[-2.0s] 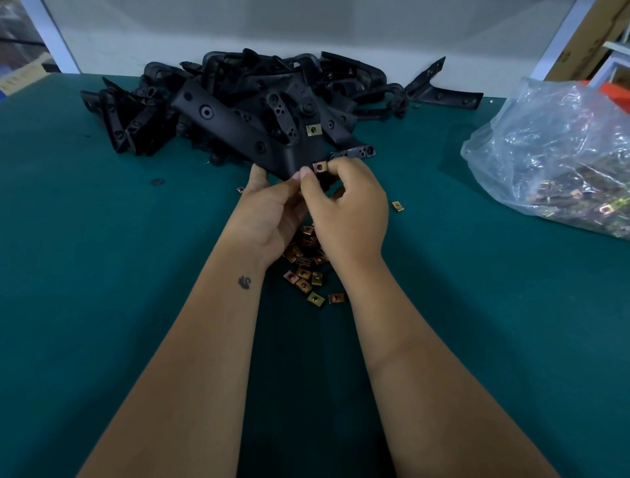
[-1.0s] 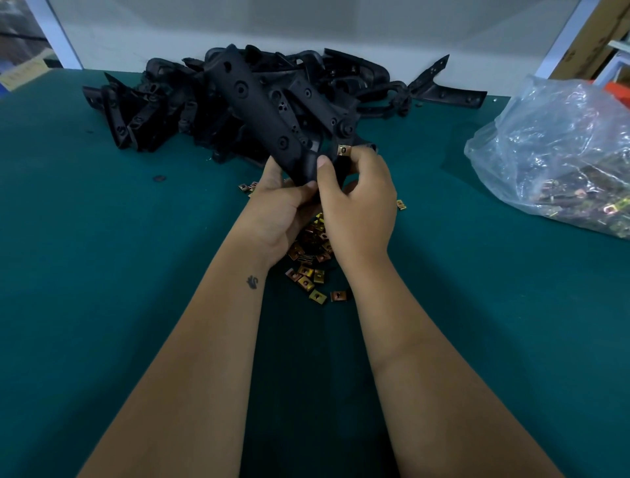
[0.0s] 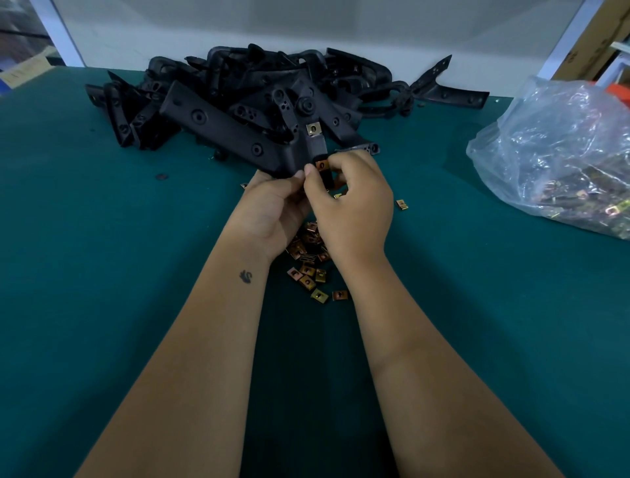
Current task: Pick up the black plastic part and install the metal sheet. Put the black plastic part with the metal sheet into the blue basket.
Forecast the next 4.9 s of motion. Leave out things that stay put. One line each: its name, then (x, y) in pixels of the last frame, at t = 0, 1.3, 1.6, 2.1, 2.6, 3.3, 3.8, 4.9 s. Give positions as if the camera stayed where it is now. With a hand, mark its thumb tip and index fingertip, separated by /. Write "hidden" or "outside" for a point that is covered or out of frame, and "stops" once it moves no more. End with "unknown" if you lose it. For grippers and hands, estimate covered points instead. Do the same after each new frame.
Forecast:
black plastic bracket: (261, 144) (455, 182) outside outside outside outside hidden hidden
small brass metal clip: (322, 166) (545, 194) outside hidden outside hidden hidden hidden
left hand: (306, 180)/(310, 157) (466, 174)/(461, 173) outside outside outside outside outside (280, 175)/(302, 176)
right hand: (312, 168)/(323, 174) (493, 212)/(502, 202) outside outside outside outside outside (378, 172)/(353, 133)

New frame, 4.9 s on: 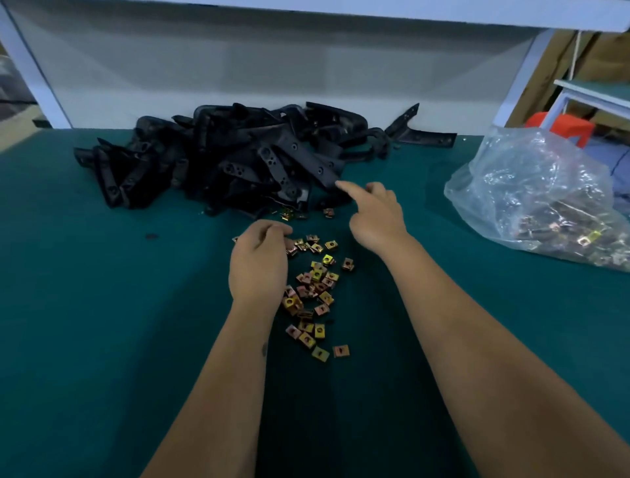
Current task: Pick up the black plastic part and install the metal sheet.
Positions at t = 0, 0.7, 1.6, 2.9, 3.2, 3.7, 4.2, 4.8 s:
black plastic bracket: (307, 160) (346, 187) (217, 193) (224, 229) (222, 228) (218, 223) (218, 224) (182, 232)
left hand: (271, 230)/(292, 229) (275, 230)/(295, 229) (245, 192)/(294, 206) (297, 226)/(286, 236) (294, 224)/(283, 241) (292, 216)/(286, 231) (290, 220)/(276, 242) (243, 217)/(254, 221)
right hand: (364, 217)/(337, 182) (369, 222)/(359, 204) (311, 228)/(305, 217) (305, 235)/(299, 208) (307, 228)/(301, 219) (308, 225)/(301, 222) (303, 222)/(297, 227) (347, 218)/(354, 201)

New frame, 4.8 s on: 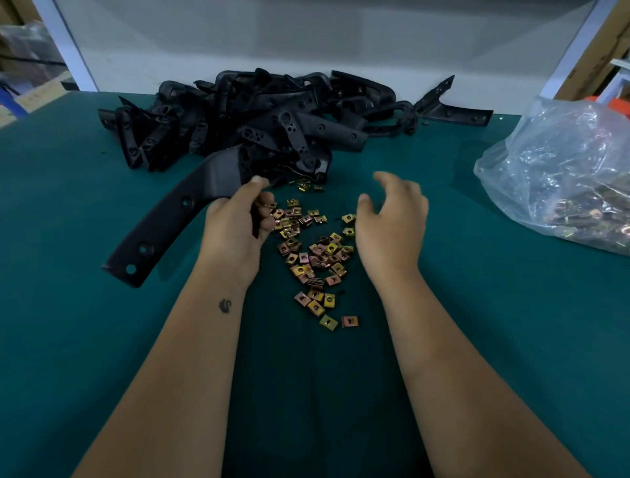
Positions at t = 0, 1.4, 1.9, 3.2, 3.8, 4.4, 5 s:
black plastic bracket: (197, 192) (268, 184) (273, 186) (218, 178) (245, 180) (258, 172) (255, 174)
small brass metal clip: hidden (337, 183) (335, 183) (267, 153) (297, 164) (310, 155) (299, 144)
left hand: (258, 181)/(270, 186) (305, 188)/(319, 190) (309, 192)/(324, 191) (256, 172)/(271, 174) (285, 182)/(295, 187) (301, 191)/(294, 180) (302, 192)/(298, 178)
right hand: (367, 190)/(375, 172) (339, 187)/(341, 173) (338, 185)/(350, 166) (346, 196)/(341, 170) (318, 218)/(316, 211) (336, 189)/(334, 179) (327, 193)/(327, 182)

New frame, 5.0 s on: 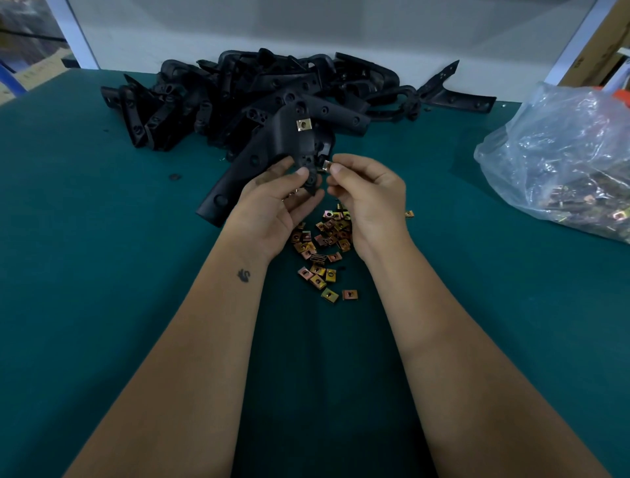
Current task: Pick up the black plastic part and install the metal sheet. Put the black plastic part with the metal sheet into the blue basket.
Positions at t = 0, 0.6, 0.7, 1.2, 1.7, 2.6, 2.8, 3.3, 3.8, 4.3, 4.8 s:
black plastic bracket: (261, 153) (282, 151) (279, 150) (282, 152) (284, 153) (280, 151) (276, 143) (434, 152) outside outside outside
small brass metal clip: (304, 124) (325, 130) (321, 130) (329, 139) (328, 139) (327, 134) (330, 132) (503, 188) outside hidden hidden
left hand: (307, 172)/(302, 159) (314, 178)/(314, 159) (313, 177)/(312, 158) (315, 181)/(313, 164) (319, 183)/(314, 163) (321, 176)/(311, 162) (321, 175)/(318, 167) (376, 155)/(347, 156) outside outside outside
right hand: (330, 173)/(331, 163) (331, 171)/(335, 161) (329, 171)/(335, 160) (329, 176)/(340, 162) (328, 175)/(341, 158) (319, 167)/(320, 181) (312, 165)/(318, 171) (462, 174)/(456, 187) outside outside outside

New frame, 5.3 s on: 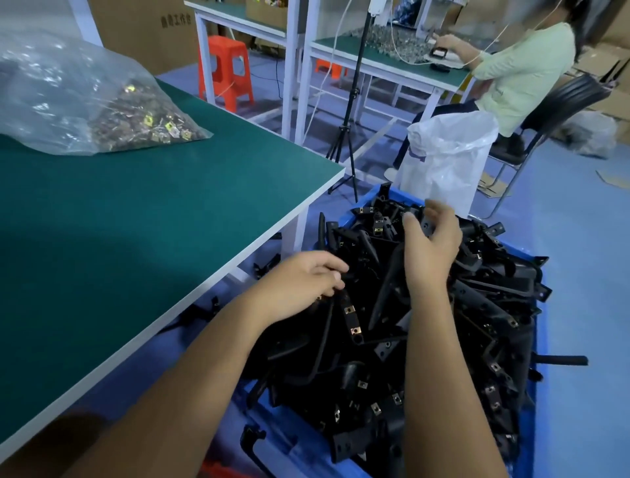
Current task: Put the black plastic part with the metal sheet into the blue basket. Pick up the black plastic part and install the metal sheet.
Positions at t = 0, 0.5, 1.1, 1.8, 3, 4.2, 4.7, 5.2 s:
left hand: (337, 272)/(353, 270) outside outside outside outside outside outside outside
right hand: (406, 211)/(421, 198) outside outside outside outside outside outside outside

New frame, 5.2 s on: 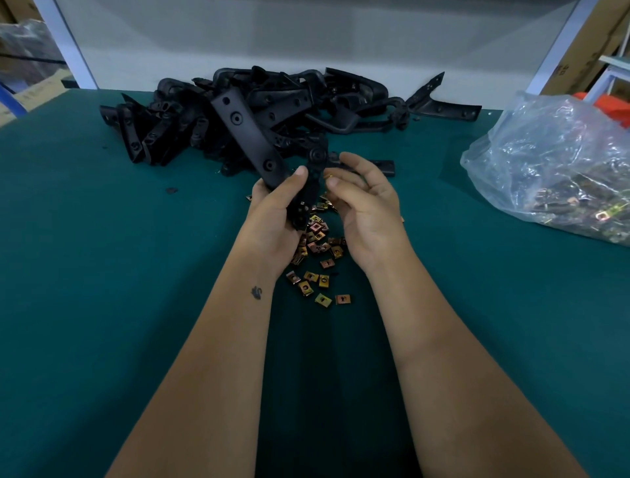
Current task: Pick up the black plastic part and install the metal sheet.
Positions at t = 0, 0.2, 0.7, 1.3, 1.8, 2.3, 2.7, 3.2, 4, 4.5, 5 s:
black plastic bracket: (268, 160) (274, 159) (267, 161) (267, 156) (274, 157) (266, 158) (255, 155) (214, 173) (244, 171) (254, 166) (261, 161)
small brass metal clip: (328, 176) (327, 180) (328, 175) (324, 176) (321, 182) (318, 172) (307, 165) (250, 155) (285, 149) (299, 149) (308, 150)
left hand: (304, 168)/(296, 166) (308, 170)/(302, 165) (303, 171)/(297, 165) (307, 175)/(295, 165) (317, 185)/(300, 172) (307, 180)/(293, 169) (294, 171)/(287, 165) (260, 176)/(256, 179) (288, 178)/(283, 175) (296, 192)/(288, 172) (303, 193)/(298, 164)
right hand: (326, 184)/(337, 159) (323, 185)/(333, 157) (336, 176)/(334, 155) (319, 183)/(330, 160) (317, 186)/(327, 160) (322, 179)/(334, 157) (337, 175)/(343, 158) (310, 228)/(302, 219) (331, 187)/(322, 173) (324, 184)/(324, 179) (319, 186)/(318, 186)

